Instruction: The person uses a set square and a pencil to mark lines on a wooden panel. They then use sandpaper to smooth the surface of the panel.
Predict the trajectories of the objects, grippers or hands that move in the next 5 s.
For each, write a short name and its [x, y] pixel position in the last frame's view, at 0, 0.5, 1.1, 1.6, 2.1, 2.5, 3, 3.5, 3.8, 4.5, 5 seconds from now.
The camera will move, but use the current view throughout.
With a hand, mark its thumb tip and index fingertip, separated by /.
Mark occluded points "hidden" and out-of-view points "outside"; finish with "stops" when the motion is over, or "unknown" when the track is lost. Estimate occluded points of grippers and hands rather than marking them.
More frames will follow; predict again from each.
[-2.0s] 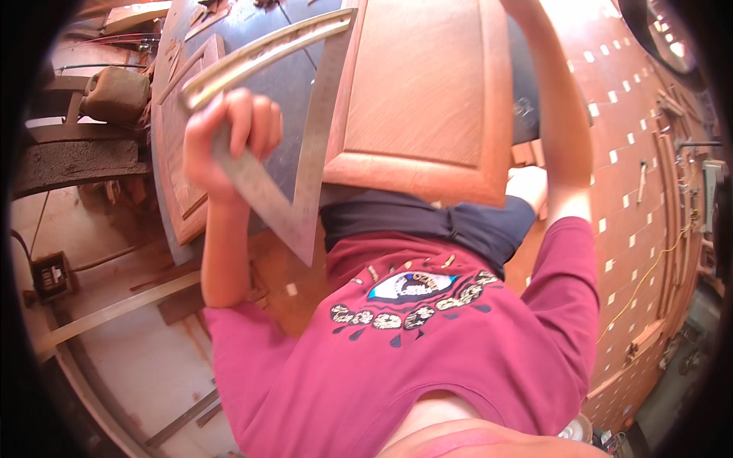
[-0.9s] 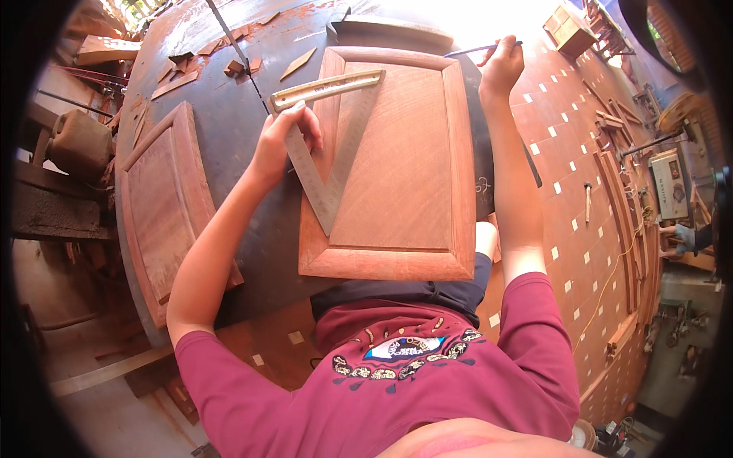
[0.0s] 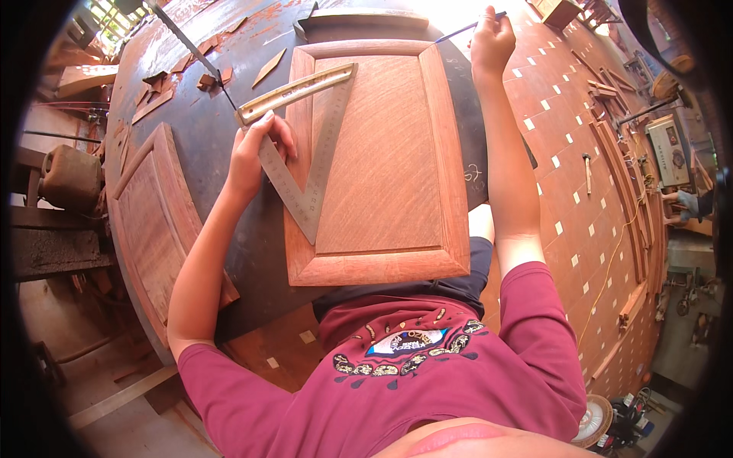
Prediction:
blue pencil: [467, 27] [456, 20] [405, 34] [397, 40] stops
right hand: [491, 15]/[479, 33] [452, 18]/[452, 25] [401, 27]/[392, 35] [389, 39]/[385, 45] [387, 40]/[386, 46] stops

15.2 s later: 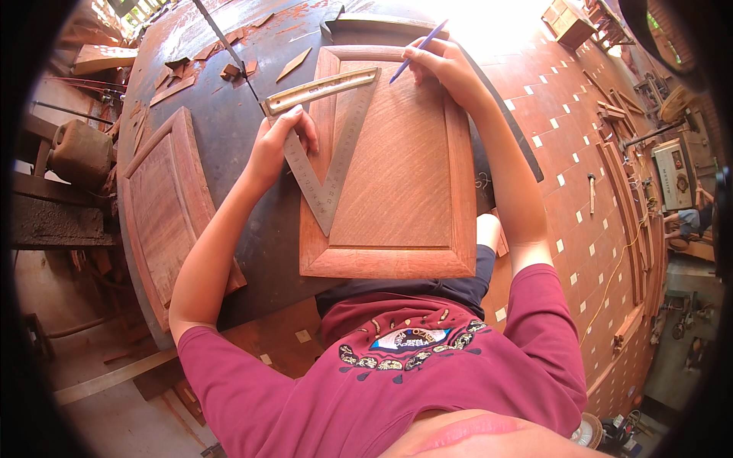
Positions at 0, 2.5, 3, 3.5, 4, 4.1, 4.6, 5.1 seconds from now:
blue pencil: [418, 52] [703, 245] [533, 82] [429, 47] [427, 40] [422, 43] [414, 43] [409, 39]
right hand: [409, 50]/[406, 57] [675, 104]/[653, 73] [442, 28]/[428, 42] [428, 27]/[417, 47] [415, 33]/[414, 48] [410, 36]/[411, 50] [399, 46]/[407, 58] [395, 52]/[403, 62]

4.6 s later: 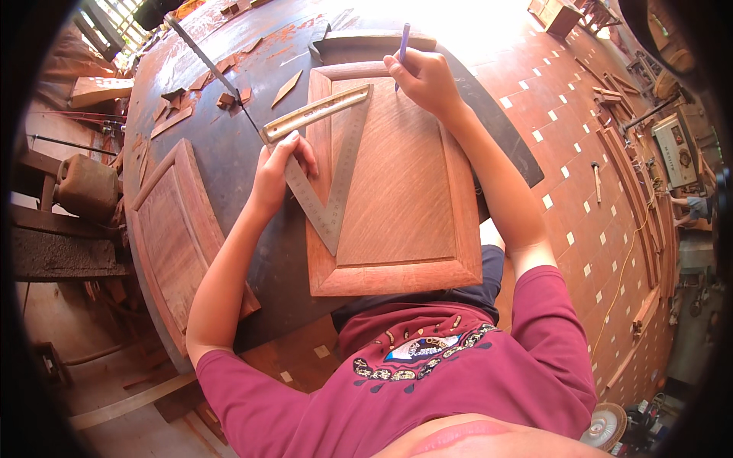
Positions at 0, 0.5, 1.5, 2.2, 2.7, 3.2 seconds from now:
blue pencil: [402, 55] [397, 52] [406, 65] [409, 80] stops
right hand: [388, 60]/[397, 71] [384, 66]/[393, 75] [378, 80]/[379, 81] [377, 102]/[383, 99] stops

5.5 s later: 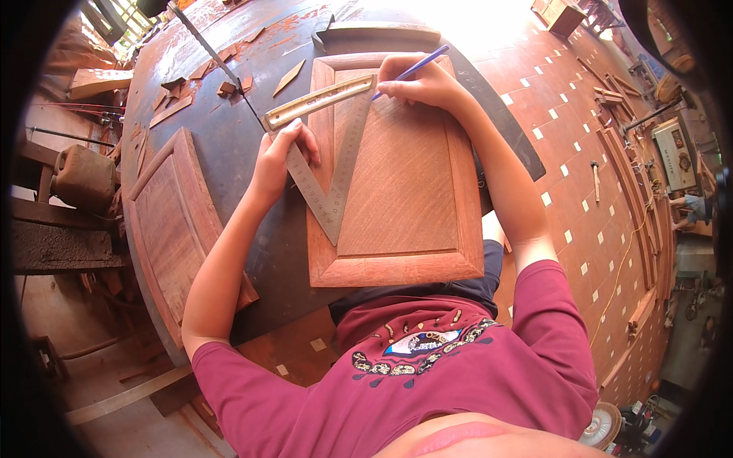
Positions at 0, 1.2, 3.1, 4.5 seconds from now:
right hand: [380, 89]/[383, 88] [380, 92]/[381, 89] [379, 92]/[383, 89] [389, 71]/[386, 66]

